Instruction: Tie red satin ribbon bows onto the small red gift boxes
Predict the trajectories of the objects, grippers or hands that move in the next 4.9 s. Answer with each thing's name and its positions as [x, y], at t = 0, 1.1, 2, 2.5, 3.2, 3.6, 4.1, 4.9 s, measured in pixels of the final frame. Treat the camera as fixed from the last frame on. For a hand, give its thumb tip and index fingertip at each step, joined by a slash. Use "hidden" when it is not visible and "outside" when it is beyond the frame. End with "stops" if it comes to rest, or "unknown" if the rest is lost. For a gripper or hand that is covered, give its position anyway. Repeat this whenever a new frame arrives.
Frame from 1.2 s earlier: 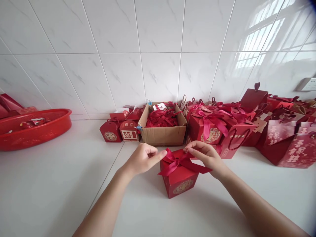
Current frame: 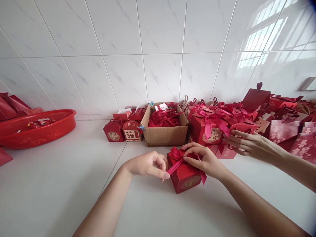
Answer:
red gift box with satin ribbon bow: [186, 172] [180, 178] [181, 177] [182, 174] [185, 175] [182, 177] [180, 179] [179, 180]
left hand: [171, 176]/[161, 179] [176, 155]/[169, 158] [173, 166]/[157, 174] [174, 167]/[163, 172] [179, 168]/[168, 172] [177, 152]/[177, 154] [183, 165]/[181, 167] unknown
right hand: [184, 157]/[183, 158] [193, 161]/[179, 164] [190, 160]/[180, 163] [193, 161]/[178, 163] [194, 161]/[182, 159] [190, 155]/[186, 155] [189, 153]/[188, 153] [181, 163]/[181, 162]

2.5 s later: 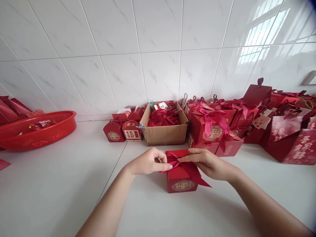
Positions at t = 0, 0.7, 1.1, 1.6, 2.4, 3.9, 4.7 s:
left hand: [174, 166]/[162, 171] [178, 167]/[167, 172] [177, 151]/[177, 153] [183, 164]/[181, 166] unknown
right hand: [193, 160]/[177, 162] [194, 159]/[182, 158] [189, 153]/[186, 154] [188, 152]/[188, 152] [181, 162]/[180, 161] [185, 155]/[196, 162] [188, 152]/[189, 150]

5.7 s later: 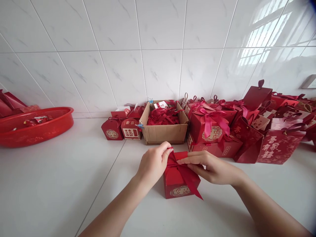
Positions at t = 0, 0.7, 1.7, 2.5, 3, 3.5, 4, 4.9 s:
red gift box with satin ribbon bow: [180, 177] [178, 177] [182, 175] [179, 180] [178, 178] [195, 185] [291, 123] [244, 127]
left hand: [171, 149]/[170, 155] [171, 148]/[168, 154] [171, 148]/[171, 153] [171, 148]/[169, 152] [160, 142]/[157, 150] [175, 163]/[176, 160] [173, 160]/[177, 157] [173, 161]/[177, 156]
right hand: [191, 165]/[176, 164] [190, 168]/[176, 167] [192, 166]/[180, 164] [190, 163]/[181, 161] [207, 187]/[201, 167] [198, 207]/[211, 177] [264, 135]/[307, 123] [225, 131]/[261, 126]

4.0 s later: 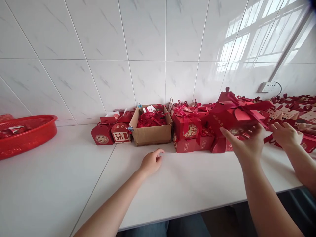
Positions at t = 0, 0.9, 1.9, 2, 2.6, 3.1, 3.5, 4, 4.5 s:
red gift box with satin ribbon bow: [236, 120] [213, 125] [210, 129] stops
red paper gift bag with window: hidden [69, 145] [69, 145] [108, 142] [124, 151] [146, 149] [156, 159] [158, 178] [159, 181]
left hand: [161, 157]/[165, 155] [161, 159]/[164, 155] [130, 138]/[125, 130] [112, 137]/[100, 129] [130, 148]/[118, 140] [139, 139]/[137, 136] [148, 145]/[141, 149] [148, 151]/[147, 143] [148, 152]/[147, 154]
right hand: [220, 129]/[245, 119] [199, 129]/[224, 123] [155, 161]/[150, 146] [156, 160]/[150, 147] [154, 162]/[155, 144] [156, 154]/[161, 139] [164, 145]/[162, 138] [162, 149]/[161, 145] [162, 148]/[163, 151]

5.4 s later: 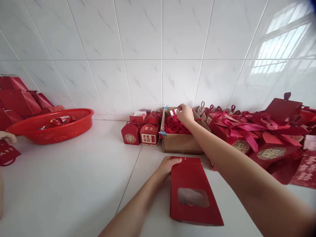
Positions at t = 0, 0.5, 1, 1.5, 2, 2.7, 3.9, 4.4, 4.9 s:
red paper gift bag with window: [193, 190] [188, 183] [191, 187] [191, 189] [189, 190] [196, 165] [191, 167] stops
white wedding card with couple illustration: [174, 112] [176, 112] [177, 113] [188, 104] [193, 127] [203, 112] [205, 149] [207, 143] [201, 150]
left hand: [184, 159]/[185, 164] [182, 161]/[180, 167] [183, 160]/[181, 167] [183, 159]/[184, 164] [184, 157]/[186, 161] [193, 141]/[193, 146] [187, 154]/[182, 149] [184, 155]/[183, 142] [184, 155]/[183, 141]
right hand: [178, 110]/[178, 109] [170, 120]/[171, 115] [177, 116]/[179, 113] [193, 102]/[192, 99] [210, 121]/[203, 111] [231, 108]/[227, 110] [223, 133]/[217, 133] [222, 135]/[219, 136] unknown

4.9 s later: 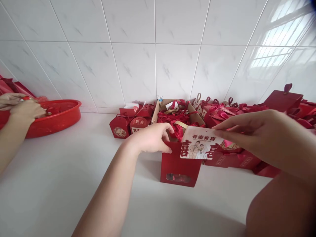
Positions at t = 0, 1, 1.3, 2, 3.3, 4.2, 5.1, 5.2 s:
red paper gift bag with window: [180, 165] [180, 167] [180, 166] [180, 168] [174, 168] stops
white wedding card with couple illustration: [193, 146] [181, 159] [181, 160] [182, 160] [177, 163] stops
left hand: [173, 152]/[173, 136] [172, 149]/[177, 149] [174, 147]/[181, 147] [174, 150]/[175, 153] [178, 154]/[176, 157] stops

